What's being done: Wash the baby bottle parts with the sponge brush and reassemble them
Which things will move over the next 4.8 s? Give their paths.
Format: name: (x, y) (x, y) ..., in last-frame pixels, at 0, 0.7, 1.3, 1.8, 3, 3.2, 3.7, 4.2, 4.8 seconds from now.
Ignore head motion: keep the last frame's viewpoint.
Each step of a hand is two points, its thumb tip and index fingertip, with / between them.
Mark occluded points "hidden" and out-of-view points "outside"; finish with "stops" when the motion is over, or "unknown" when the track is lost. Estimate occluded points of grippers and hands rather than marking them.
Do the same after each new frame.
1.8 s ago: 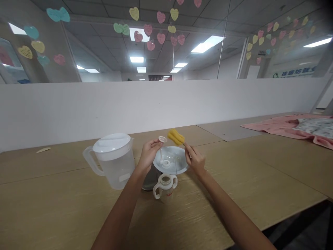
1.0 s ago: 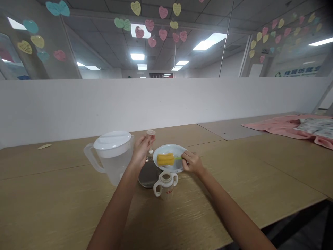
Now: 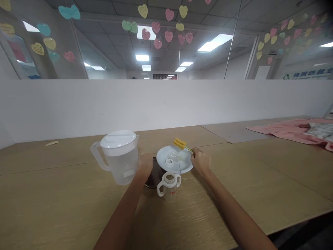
yellow sponge brush with green handle: (185, 147) (183, 151) (182, 151) (186, 148) (184, 155) (181, 155) (185, 153) (186, 148) (186, 143)
clear bottle cap: hidden (173, 160) (164, 149) (160, 143) (171, 152) (163, 150) hidden hidden hidden
left hand: (157, 154)/(156, 152) (176, 161)/(175, 158) (169, 148)/(173, 147) (165, 149)/(166, 135) (179, 153)/(177, 146) (170, 152)/(166, 146) (150, 165)/(156, 164) (149, 160)/(151, 161) (161, 160)/(161, 151)
right hand: (195, 154)/(191, 151) (194, 154)/(189, 152) (191, 155)/(186, 153) (197, 154)/(190, 152) (193, 158)/(186, 157) (192, 158)/(186, 157) (197, 153)/(190, 151) (197, 152)/(190, 145) (193, 152)/(190, 147)

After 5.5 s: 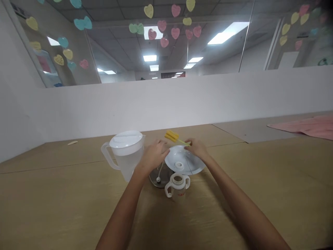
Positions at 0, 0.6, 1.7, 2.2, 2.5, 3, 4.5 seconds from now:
yellow sponge brush with green handle: (179, 140) (180, 127) (180, 128) (184, 129) (182, 127) (174, 131) (177, 135)
clear silicone nipple: (177, 152) (169, 145) (162, 132) (161, 132) (162, 136) (158, 137) (158, 135)
left hand: (167, 152)/(166, 145) (167, 147)/(170, 146) (159, 135)/(164, 137) (161, 134)/(166, 136) (160, 138)/(164, 140) (154, 139)/(156, 135) (156, 138)/(155, 146)
right hand: (185, 148)/(185, 144) (181, 129)/(177, 139) (183, 130)/(185, 138) (186, 131)/(189, 137) (186, 130)/(189, 135) (184, 135)/(184, 137) (186, 138)/(187, 140)

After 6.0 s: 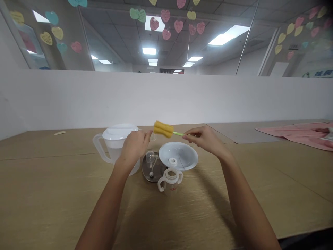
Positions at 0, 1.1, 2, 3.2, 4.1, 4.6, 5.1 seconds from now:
yellow sponge brush with green handle: (174, 133) (186, 134) (182, 159) (188, 131) (190, 126) (198, 121) (193, 125)
clear silicone nipple: (152, 136) (156, 169) hidden (159, 171) (159, 171) (159, 171) hidden
white screw collar ring: (173, 162) (173, 162) (172, 165) (169, 141) (164, 130) (157, 140) (158, 165)
left hand: (151, 131)/(149, 145) (155, 163)/(156, 166) (173, 164)/(172, 163) (172, 150)/(166, 147) (164, 131)/(161, 133) (160, 146)/(158, 135) (160, 170)/(156, 166)
right hand: (183, 136)/(183, 140) (196, 137)/(195, 136) (189, 157)/(192, 161) (199, 135)/(199, 138) (200, 128)/(201, 130) (207, 125)/(207, 126) (203, 129)/(203, 129)

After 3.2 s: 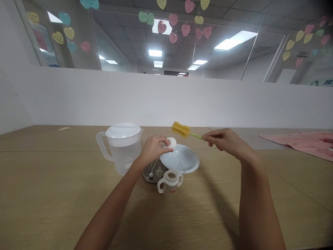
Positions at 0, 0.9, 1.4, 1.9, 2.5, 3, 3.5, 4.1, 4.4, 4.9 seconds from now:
yellow sponge brush with green handle: (190, 134) (192, 129) (201, 124) (196, 128) (197, 129) (208, 118) (205, 112) (195, 144) (194, 145) (191, 143)
white screw collar ring: (171, 143) (167, 131) (158, 141) (158, 166) (159, 174) stops
baby bottle with white handles: (171, 183) (171, 183) (171, 183) (171, 183) (171, 183) (176, 192) (173, 146) (169, 151) (175, 154) (170, 153)
left hand: (173, 151)/(168, 149) (166, 133)/(163, 134) (161, 147)/(160, 136) (160, 171)/(157, 167) (160, 173)/(160, 168) (180, 203)/(184, 186) (181, 151)/(169, 121) (172, 156)/(178, 133) (179, 158)/(186, 137) (174, 158)/(180, 136)
right hand: (202, 138)/(201, 142) (203, 132)/(203, 133) (210, 129)/(210, 129) (206, 132)/(206, 133) (206, 132)/(207, 133) (215, 128)/(218, 119) (223, 121)/(224, 122) (211, 135)/(210, 136) (206, 137)/(204, 139) (194, 136)/(190, 138)

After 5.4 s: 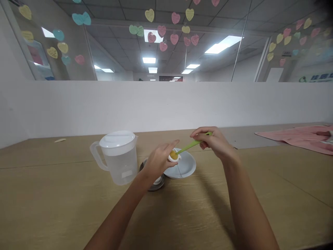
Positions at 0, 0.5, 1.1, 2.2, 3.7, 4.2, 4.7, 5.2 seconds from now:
yellow sponge brush with green handle: (189, 147) (202, 143) (214, 148) (198, 160) (193, 163) stops
baby bottle with white handles: (173, 158) (169, 157) (167, 157) (185, 194) (184, 196) (183, 198) (181, 195) (181, 195)
left hand: (177, 162)/(179, 142) (174, 162)/(175, 150) (169, 156)/(172, 155) (194, 194)/(196, 180) (196, 208)/(188, 188) (190, 211)/(190, 187) (173, 168)/(171, 171) (152, 176)/(155, 176)
right hand: (193, 137)/(193, 138) (217, 131)/(216, 130) (216, 138)/(213, 137) (205, 170)/(206, 169) unknown

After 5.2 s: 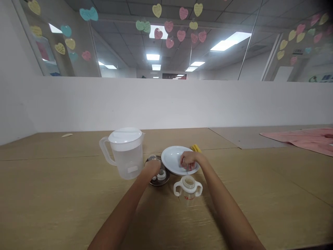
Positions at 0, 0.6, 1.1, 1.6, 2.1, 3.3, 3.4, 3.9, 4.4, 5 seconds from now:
weighted bottle straw with round top: (155, 176) (164, 144) (168, 143) (170, 144) (178, 148) (176, 141) (176, 141) (182, 142) (167, 145) (171, 149)
thin wire straw brush: (186, 169) (207, 131) (214, 135) (208, 137) (195, 136) (183, 136) (183, 136) (219, 133) (198, 132) (184, 140)
left hand: (157, 171)/(160, 171) (161, 146)/(163, 151) (173, 144)/(176, 147) (173, 143)/(177, 149) (182, 147)/(185, 156) (178, 142)/(180, 149) (178, 142)/(179, 148) (180, 144)/(185, 143) (171, 142)/(175, 143) (175, 144)/(178, 147)
right hand: (183, 169)/(181, 167) (200, 133)/(197, 131) (209, 116)/(199, 140) (191, 125)/(192, 146) (179, 128)/(184, 148) (180, 129)/(189, 146) (183, 128)/(192, 146) (254, 115)/(238, 146) (208, 123)/(210, 134) (179, 141)/(177, 137)

